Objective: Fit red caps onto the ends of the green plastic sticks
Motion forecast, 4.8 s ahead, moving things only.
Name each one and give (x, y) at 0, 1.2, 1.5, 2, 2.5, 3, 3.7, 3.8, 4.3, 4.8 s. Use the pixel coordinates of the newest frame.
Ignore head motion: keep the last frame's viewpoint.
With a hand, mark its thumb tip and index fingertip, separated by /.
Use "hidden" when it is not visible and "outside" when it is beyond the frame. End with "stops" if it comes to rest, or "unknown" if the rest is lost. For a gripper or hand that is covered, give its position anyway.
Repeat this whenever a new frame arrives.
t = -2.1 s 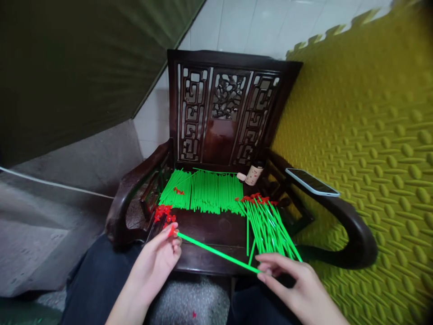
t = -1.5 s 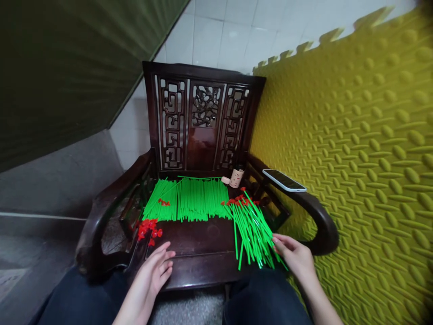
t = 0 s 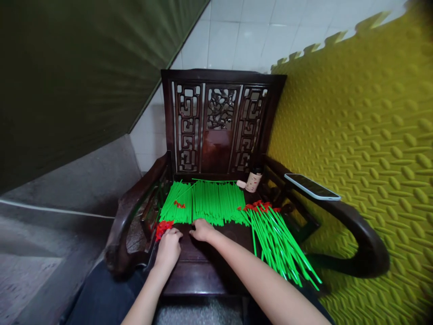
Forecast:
green plastic stick: hidden (344, 246) (348, 285) (342, 322) (336, 324) (332, 318) (322, 287) (325, 288) (312, 276) (292, 258)
red cap: hidden (201, 244) (214, 262) (217, 275) (216, 287) (220, 289) (226, 289) (226, 289) (227, 293) (248, 310)
left hand: (175, 240)/(185, 236) (196, 245)/(199, 239) (208, 260)/(210, 256) (215, 280)/(211, 267) (214, 286)/(211, 281) (223, 281)/(215, 278) (232, 288)/(221, 287) (232, 288)/(222, 289) (231, 298)/(224, 288) (253, 309)/(243, 301)
right hand: (189, 229)/(191, 225) (236, 250)/(239, 251) (234, 278)/(234, 277) (243, 285)/(241, 279) (239, 297)/(245, 303) (239, 298)/(250, 307) (240, 290)/(248, 295) (241, 290)/(249, 295) (247, 290)/(252, 293) (264, 250)/(264, 275)

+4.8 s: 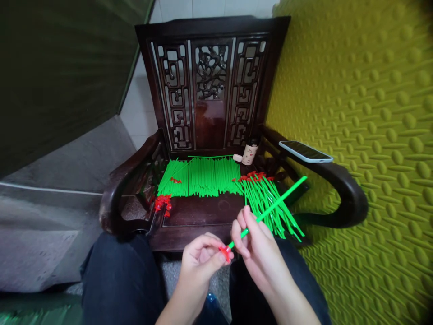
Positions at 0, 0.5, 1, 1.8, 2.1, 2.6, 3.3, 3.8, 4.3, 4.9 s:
green plastic stick: (268, 211) (261, 206) (259, 212) (259, 212) (264, 215) (265, 215) (251, 201) (249, 206) (252, 207) (241, 207)
red cap: (225, 254) (222, 262) (223, 266) (220, 282) (219, 282) (213, 261) (219, 268) (218, 281) (223, 268) (223, 281)
left hand: (229, 252)/(222, 248) (227, 256)/(220, 254) (224, 261)/(217, 264) (223, 279)/(213, 257) (222, 279)/(213, 256) (214, 259)/(209, 237) (220, 269)/(223, 265) (220, 277)/(219, 282) (224, 268)/(223, 260) (222, 276)/(223, 277)
right hand: (242, 207)/(242, 228) (233, 209)/(238, 237) (229, 214)/(236, 241) (225, 222)/(234, 254) (226, 224)/(234, 256) (233, 219)/(232, 241) (232, 220)/(228, 236) (229, 228)/(223, 246) (233, 219)/(233, 238) (224, 224)/(225, 246)

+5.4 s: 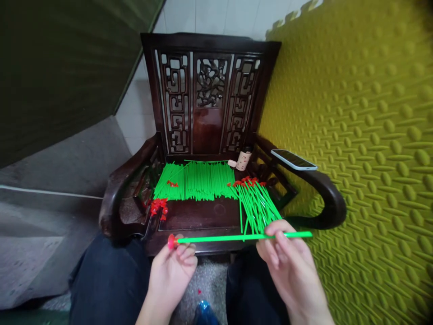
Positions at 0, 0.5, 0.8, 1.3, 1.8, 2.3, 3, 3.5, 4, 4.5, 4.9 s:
green plastic stick: (244, 237) (260, 202) hidden hidden hidden hidden hidden hidden hidden hidden hidden
green plastic stick: hidden hidden hidden hidden hidden hidden (225, 150) (293, 244) (283, 243) (287, 245) (285, 240)
red cap: hidden hidden hidden hidden hidden hidden (176, 209) (197, 237) (203, 245) (204, 240) (205, 245)
left hand: (178, 239)/(176, 241) (176, 232)/(178, 228) (176, 234)/(177, 228) (181, 218)/(181, 215) (172, 224)/(171, 215) (169, 218)/(169, 213) (177, 212)/(176, 207) (195, 233)/(194, 226) (204, 241)/(201, 239) (208, 244)/(207, 239) (207, 248)/(209, 250)
right hand: (281, 235)/(268, 235) (271, 203)/(258, 205) (270, 207)/(263, 205) (250, 208)/(248, 207) (205, 205)/(205, 199) (204, 194)/(205, 191) (219, 178)/(219, 175) (224, 243)/(234, 242) (215, 251)/(225, 250) (216, 248)/(223, 246) (217, 248)/(229, 251)

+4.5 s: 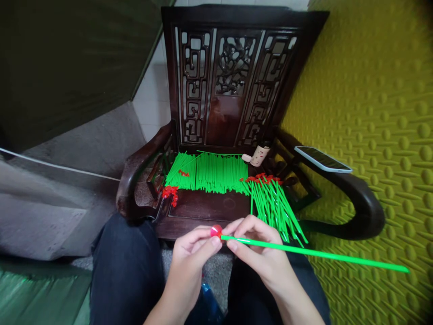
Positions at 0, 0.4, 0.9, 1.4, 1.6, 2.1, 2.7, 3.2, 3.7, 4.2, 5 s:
green plastic stick: (313, 253) (312, 247) (319, 237) (322, 233) (321, 231) (319, 242) (289, 277) (264, 284) (257, 288) (253, 288) (251, 289)
red cap: (216, 233) (217, 237) (215, 240) (217, 242) (216, 242) (216, 241) (206, 227) (198, 246) (203, 247) (204, 249) (206, 249)
left hand: (220, 237)/(219, 232) (219, 241)/(221, 243) (218, 243)/(218, 245) (217, 248)/(221, 253) (215, 250)/(222, 255) (214, 249)/(220, 251) (203, 238)/(208, 229) (206, 238)/(195, 257) (207, 236)/(199, 254) (209, 238)/(200, 259) (218, 243)/(205, 262)
right hand: (228, 242)/(237, 242) (230, 243)/(242, 248) (226, 244)/(242, 247) (225, 246)/(241, 246) (225, 246)/(241, 245) (226, 245)/(240, 248) (225, 246)/(228, 247) (217, 254)/(222, 273) (219, 255)/(229, 279) (219, 255)/(229, 281) (220, 256)/(221, 277)

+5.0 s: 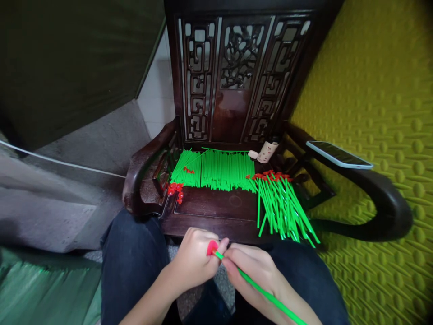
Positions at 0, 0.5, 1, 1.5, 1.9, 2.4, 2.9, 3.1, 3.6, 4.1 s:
green plastic stick: (261, 291) (262, 290) (263, 289) (266, 285) (268, 284) (281, 288) (277, 290) (294, 291) (267, 290) (252, 289)
red cap: (212, 247) (213, 247) (214, 251) (210, 236) (219, 233) (220, 241) (223, 241) (220, 238) (219, 237) (216, 239)
left hand: (224, 241)/(212, 261) (221, 241)/(211, 261) (216, 244)/(211, 262) (218, 233)/(215, 245) (219, 245)/(222, 233) (218, 248)/(227, 246) (221, 253)/(230, 249) (221, 249)/(226, 245) (216, 247)/(221, 241) (216, 249)/(219, 245)
right hand: (227, 255)/(229, 277) (226, 255)/(229, 273) (227, 255)/(238, 280) (226, 250)/(221, 258) (235, 254)/(230, 254) (235, 255)/(235, 262) (237, 256)/(235, 260) (234, 254)/(234, 257) (234, 265)/(232, 257) (232, 267)/(228, 269)

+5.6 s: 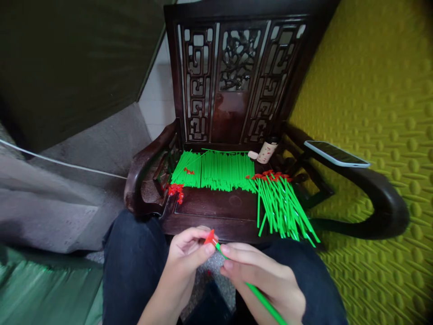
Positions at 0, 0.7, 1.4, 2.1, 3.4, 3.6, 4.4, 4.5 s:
green plastic stick: (252, 287) (255, 288) (273, 289) (219, 273) hidden hidden hidden hidden
red cap: (211, 238) (213, 239) (213, 233) (195, 216) hidden hidden hidden hidden
left hand: (214, 244)/(212, 238) (214, 245)/(219, 238) (212, 241)/(214, 234) (194, 220)/(193, 215) (194, 218)/(188, 210) (197, 219)/(192, 211) (216, 192)/(217, 182) (221, 188)/(220, 181)
right hand: (226, 269)/(223, 267) (226, 262)/(221, 267) (229, 280)/(230, 261) (227, 307)/(230, 251) (278, 183)/(281, 184) (259, 261)/(250, 245) unknown

